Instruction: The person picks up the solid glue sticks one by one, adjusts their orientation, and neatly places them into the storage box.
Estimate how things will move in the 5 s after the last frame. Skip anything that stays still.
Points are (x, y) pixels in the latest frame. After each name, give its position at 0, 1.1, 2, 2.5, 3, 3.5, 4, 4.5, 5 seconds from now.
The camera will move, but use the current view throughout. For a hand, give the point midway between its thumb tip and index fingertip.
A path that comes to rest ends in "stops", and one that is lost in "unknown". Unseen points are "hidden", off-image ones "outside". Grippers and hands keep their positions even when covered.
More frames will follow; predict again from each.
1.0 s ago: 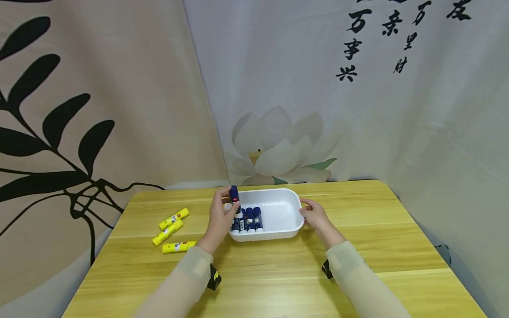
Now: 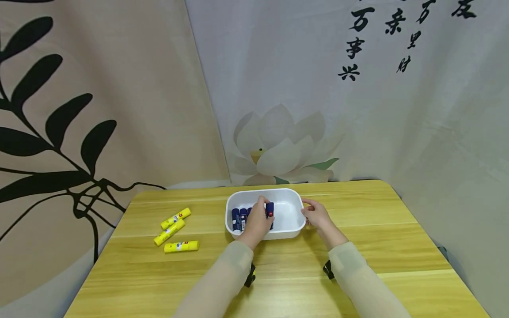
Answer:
yellow glue stick: (181, 246) (181, 246) (181, 246) (183, 246) (186, 239) (196, 232) (206, 227) (224, 211) (256, 210)
left hand: (267, 209) (256, 203) (195, 233) (186, 243) (188, 233) (197, 227) (204, 222) (222, 206) (253, 203)

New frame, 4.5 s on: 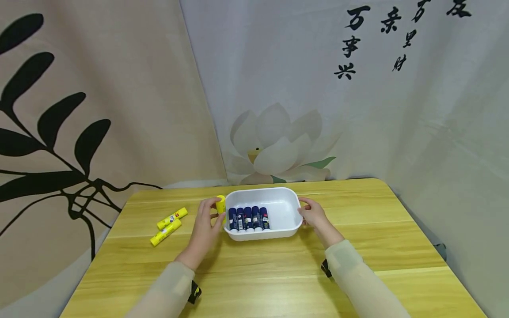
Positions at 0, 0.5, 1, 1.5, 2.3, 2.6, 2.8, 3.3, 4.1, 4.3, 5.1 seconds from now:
yellow glue stick: (221, 210) (252, 210) (269, 211) (276, 215) stops
yellow glue stick: (165, 232) (165, 232) (165, 232) (165, 232) (165, 232) (165, 232) (165, 232) (165, 232) (168, 231) (171, 233) (186, 220)
left hand: (218, 206) (250, 202) (265, 202) (273, 209) (265, 205) (249, 200) (230, 200) (188, 217) (170, 225) (171, 225) (188, 215)

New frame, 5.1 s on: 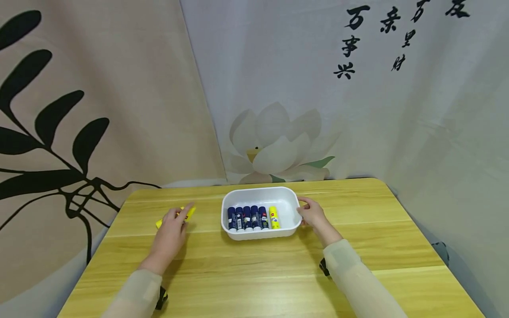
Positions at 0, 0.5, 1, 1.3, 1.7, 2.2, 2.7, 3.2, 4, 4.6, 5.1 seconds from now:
yellow glue stick: (185, 219) (200, 210) (231, 195) (253, 200) (279, 210) (281, 215) stops
yellow glue stick: (169, 218) (169, 218) (169, 218) (169, 218) (169, 218) (169, 218) (169, 218) (169, 218) (169, 218) (174, 218) (186, 208)
left hand: (187, 214) (198, 204) (229, 190) (250, 192) (275, 201) (277, 210) (277, 211) (245, 197) (176, 210) (172, 211) (184, 202)

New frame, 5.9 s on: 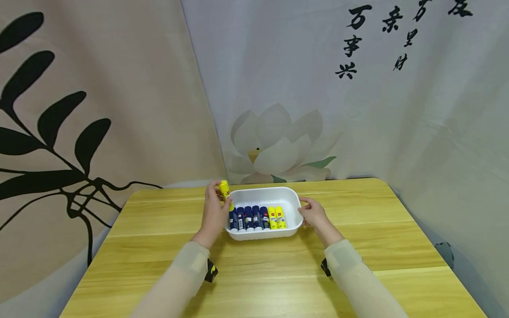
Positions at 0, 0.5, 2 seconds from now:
yellow glue stick: (227, 195) (262, 204) (291, 215)
left hand: (222, 190) (256, 194) (282, 206)

